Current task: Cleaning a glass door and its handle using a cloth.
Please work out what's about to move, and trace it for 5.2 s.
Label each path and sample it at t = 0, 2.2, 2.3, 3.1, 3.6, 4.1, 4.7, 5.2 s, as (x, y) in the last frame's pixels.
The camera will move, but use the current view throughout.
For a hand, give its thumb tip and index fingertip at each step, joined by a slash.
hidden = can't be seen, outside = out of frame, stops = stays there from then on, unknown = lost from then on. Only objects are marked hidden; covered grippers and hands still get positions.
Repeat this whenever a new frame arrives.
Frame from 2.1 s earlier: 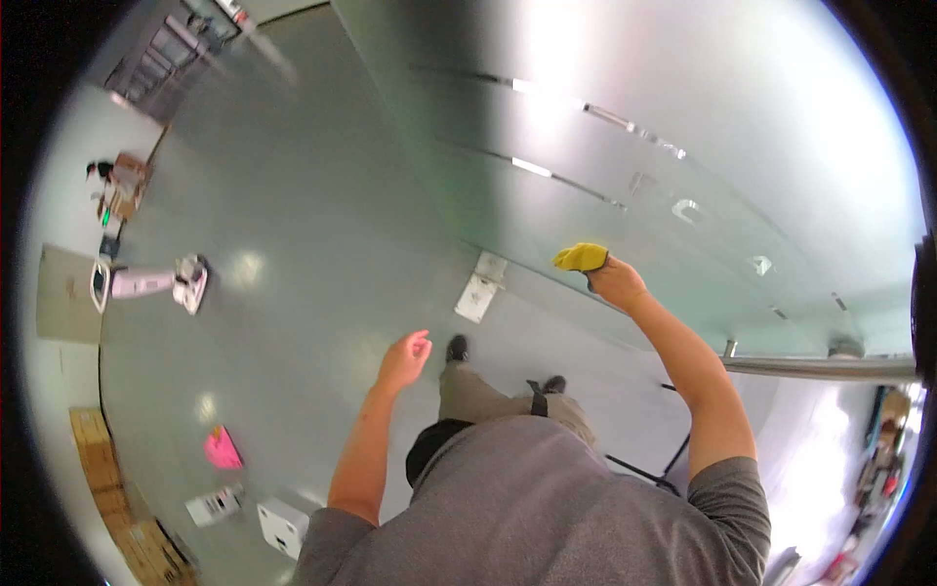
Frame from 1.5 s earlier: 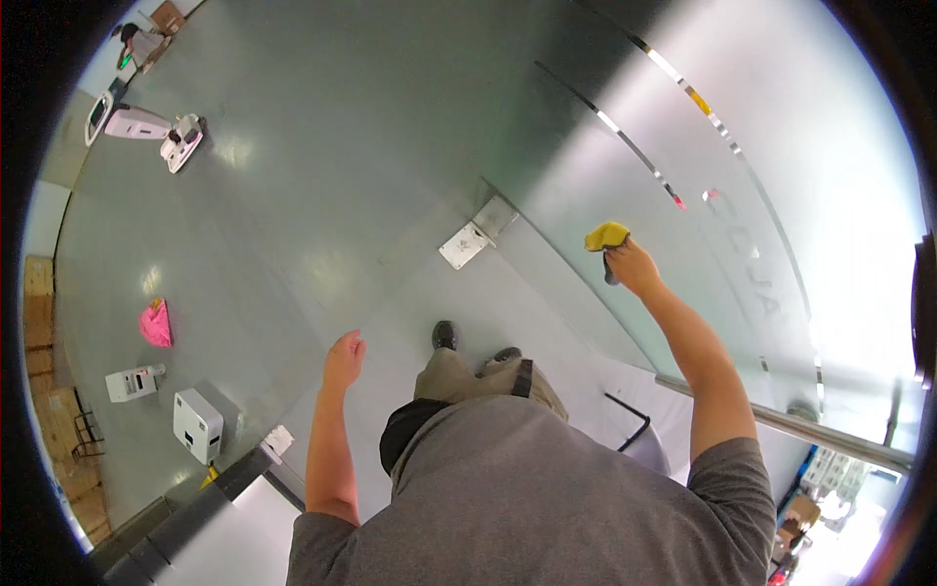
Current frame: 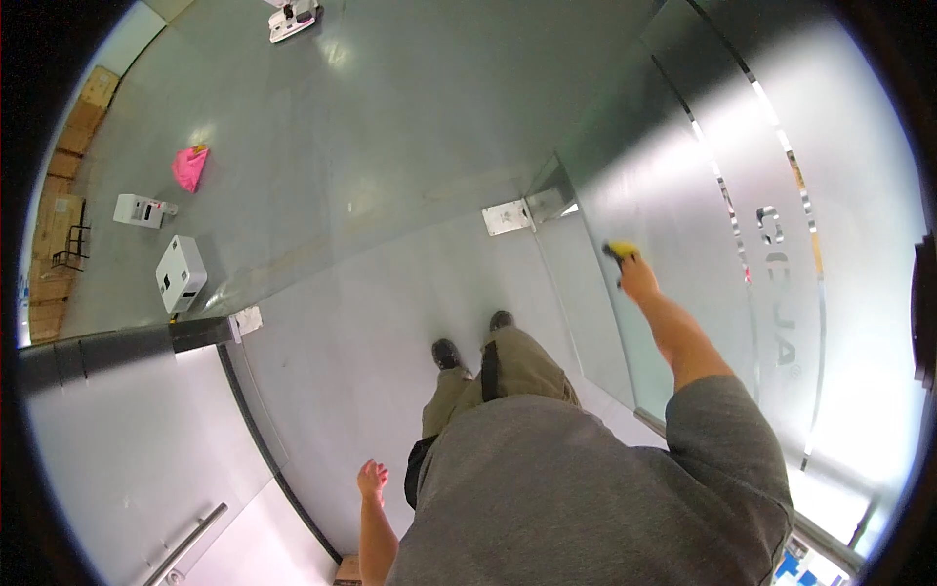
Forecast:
yellow and gray cleaning cloth: (621, 252) (671, 324) (677, 330) (647, 203) (666, 340) (616, 186) (626, 321) (607, 416)
left hand: (380, 449)/(380, 445) (400, 443)/(403, 441) (398, 446)/(401, 445) (406, 424)/(406, 418) (395, 458)/(395, 453) (409, 457)/(407, 453) (413, 470)/(410, 465) (375, 423)/(373, 417)
right hand: (645, 275)/(648, 269) (677, 348)/(680, 342) (682, 351)/(685, 345) (656, 236)/(663, 228) (673, 364)/(677, 358) (616, 212)/(618, 204) (629, 338)/(631, 333) (608, 409)/(607, 408)

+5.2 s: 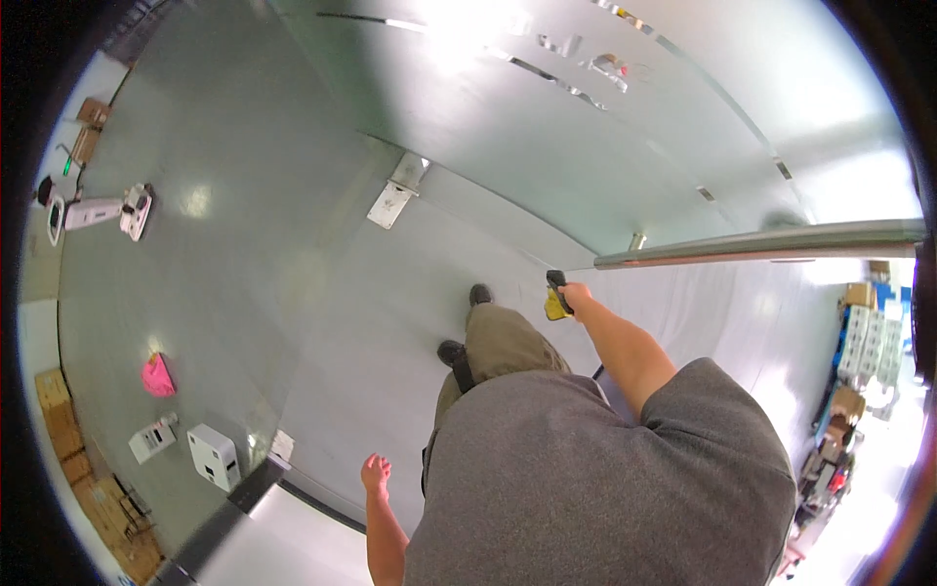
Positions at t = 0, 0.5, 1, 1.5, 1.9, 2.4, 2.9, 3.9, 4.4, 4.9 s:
yellow and gray cleaning cloth: (556, 296) (554, 270) (518, 213) (493, 191) (642, 298) (718, 252) (701, 280) (553, 75) (651, 132) (669, 144)
left hand: (377, 457)/(376, 454) (363, 419)/(360, 414) (359, 458)/(357, 455) (306, 385)/(308, 381) (344, 303)/(345, 299) (411, 291)/(408, 285) (437, 268)/(441, 266) (556, 124)/(551, 81) (647, 172)/(662, 152) (673, 175)/(684, 157)
right hand: (551, 289)/(551, 288) (570, 261)/(564, 261) (536, 211)/(527, 205) (530, 196)/(519, 187) (649, 294)/(648, 287) (703, 246)/(725, 248) (693, 285)/(716, 279) (638, 303)/(642, 286) (616, 323)/(615, 311) (619, 318)/(619, 308)

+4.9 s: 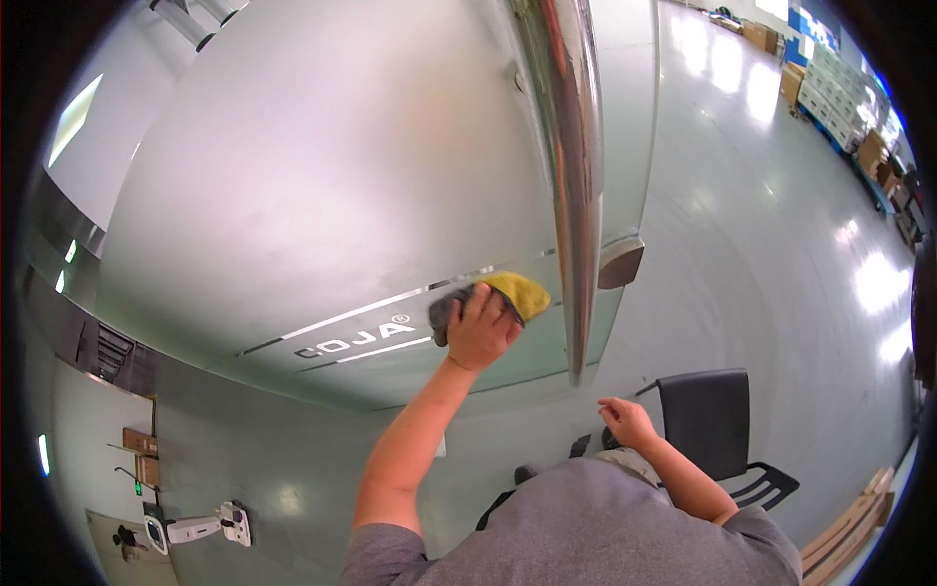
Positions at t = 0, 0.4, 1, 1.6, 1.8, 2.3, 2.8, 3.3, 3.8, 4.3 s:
yellow and gray cleaning cloth: (489, 300) (496, 277) (537, 348) (353, 386) (358, 385) (431, 374) (493, 424) (527, 416) (510, 437) (502, 411)
left hand: (514, 313)/(505, 297) (527, 299)/(517, 281) (541, 353)/(560, 340) (367, 371)/(351, 374) (366, 370)/(366, 371) (425, 373)/(422, 367) (455, 408)/(459, 397) (493, 422)/(492, 407) (489, 437)/(485, 427) (486, 400)/(500, 385)
right hand: (606, 411)/(603, 402) (612, 415)/(611, 408) (644, 431)/(645, 423) (650, 442)/(651, 436) (647, 431)/(649, 424) (569, 417)/(569, 408) (497, 417)/(500, 414) (528, 395)/(530, 381) (539, 430)/(536, 420) (561, 455)/(554, 443)

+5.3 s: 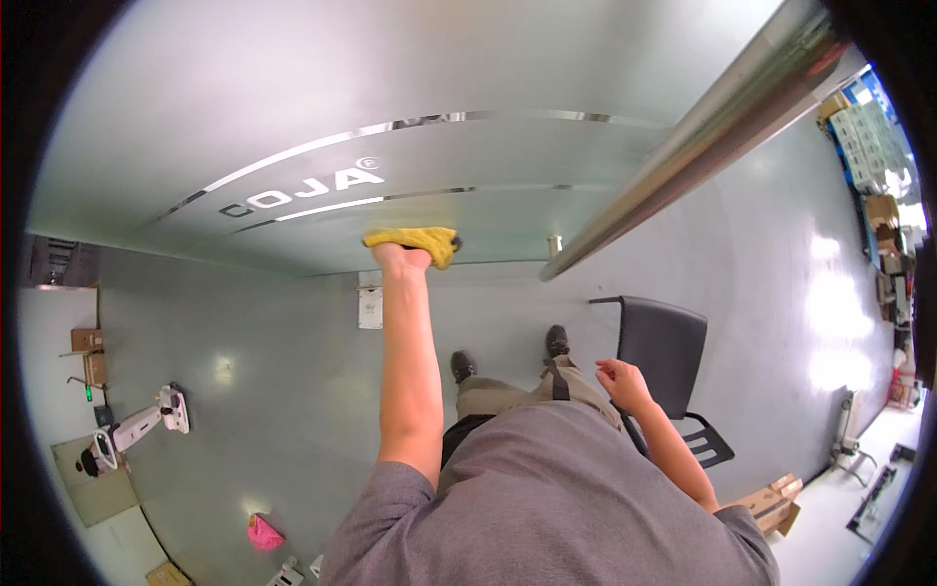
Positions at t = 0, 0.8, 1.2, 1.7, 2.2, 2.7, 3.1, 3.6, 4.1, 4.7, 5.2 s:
yellow and gray cleaning cloth: (414, 243) (498, 242) (569, 311) (628, 212) (591, 232) (595, 223) (660, 207) (747, 30) (756, 5) hidden (729, 25)
left hand: (384, 208)/(407, 195) (464, 223)/(486, 215) (558, 307)/(557, 286) (604, 241)/(583, 185) (610, 221)/(594, 192) (613, 219)/(595, 189) (611, 220)/(587, 186) (603, 218)/(582, 191) (609, 218)/(589, 189) (614, 220)/(592, 196) (629, 185)/(611, 146)
right hand: (601, 372)/(601, 365) (585, 355)/(585, 348) (581, 295)/(551, 295) (619, 221)/(642, 207) (584, 236)/(607, 222) (588, 229)/(614, 215) (651, 205)/(677, 196) (770, 28)/(788, 13) outside unknown

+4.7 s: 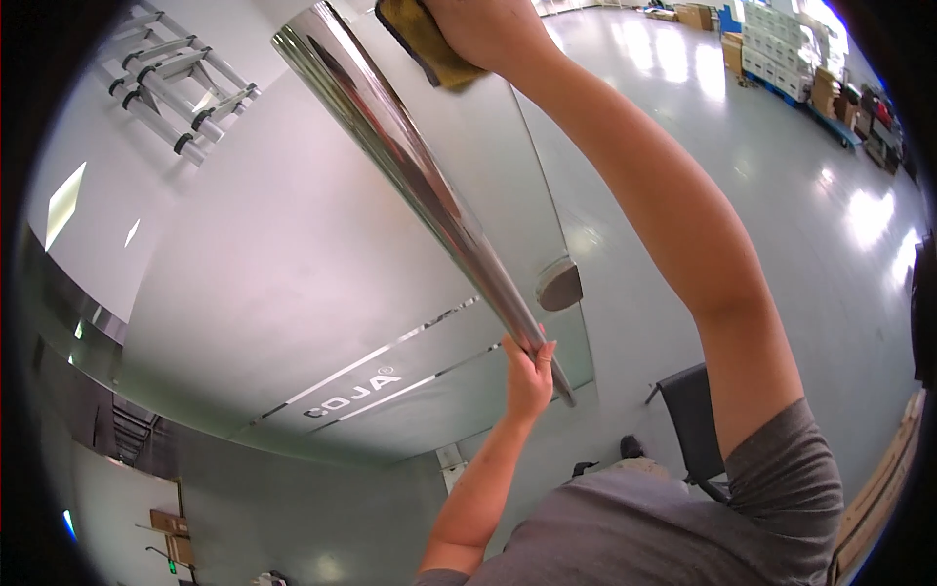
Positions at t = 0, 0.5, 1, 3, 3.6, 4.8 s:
yellow and gray cleaning cloth: (427, 41) (514, 174) (406, 8) (594, 329) (567, 342) (598, 413)
left hand: (549, 342)/(529, 334) (535, 318)/(511, 301) (525, 293)/(499, 280) (547, 300)/(521, 285) (514, 300)/(489, 283) (514, 292)/(486, 277)
right hand: outside (511, 171)/(525, 144) (420, 2)/outside (593, 330)/(600, 312) (571, 348)/(577, 325) (608, 394)/(600, 400)

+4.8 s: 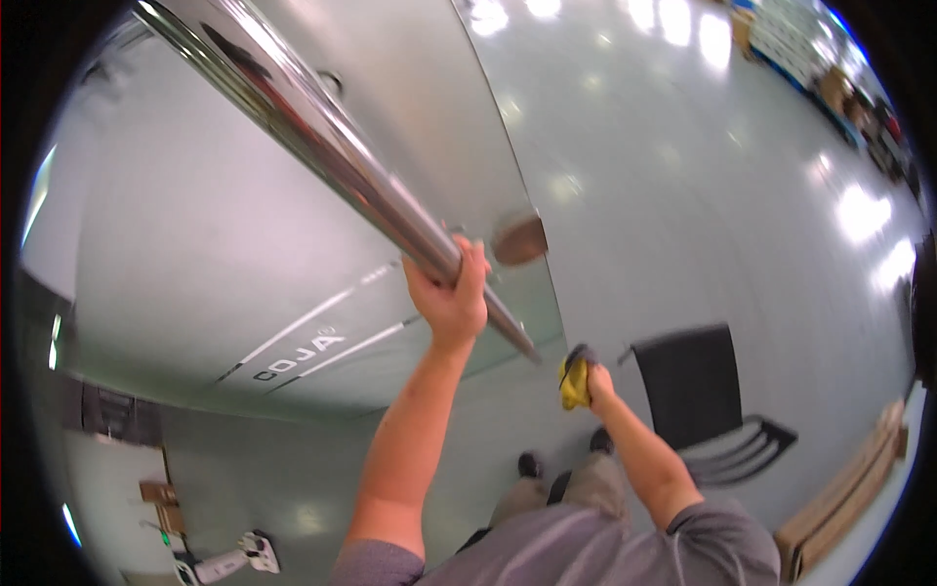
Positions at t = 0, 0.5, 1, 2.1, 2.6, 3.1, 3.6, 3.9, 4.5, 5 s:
yellow and gray cleaning cloth: (577, 377) (586, 461) (576, 418) (568, 408) (555, 344) (549, 310) (519, 283) (534, 308) (547, 323) (549, 360)
left hand: (482, 245)/(450, 226) (479, 232)/(448, 217) (461, 233)/(425, 212) (450, 232)/(431, 221) (457, 232)/(434, 213) (476, 238)/(435, 207) (479, 257)/(449, 225) (482, 271)/(450, 239) (435, 323)/(438, 297) (496, 318)/(500, 299)
right hand: (589, 357)/(581, 363) (600, 443)/(583, 443) (590, 400)/(573, 406) (586, 403)/(572, 398) (556, 339)/(554, 338) (557, 312)/(554, 310) (526, 288)/(529, 281) (527, 305)/(532, 305) (542, 324)/(541, 324) (553, 362)/(549, 358)

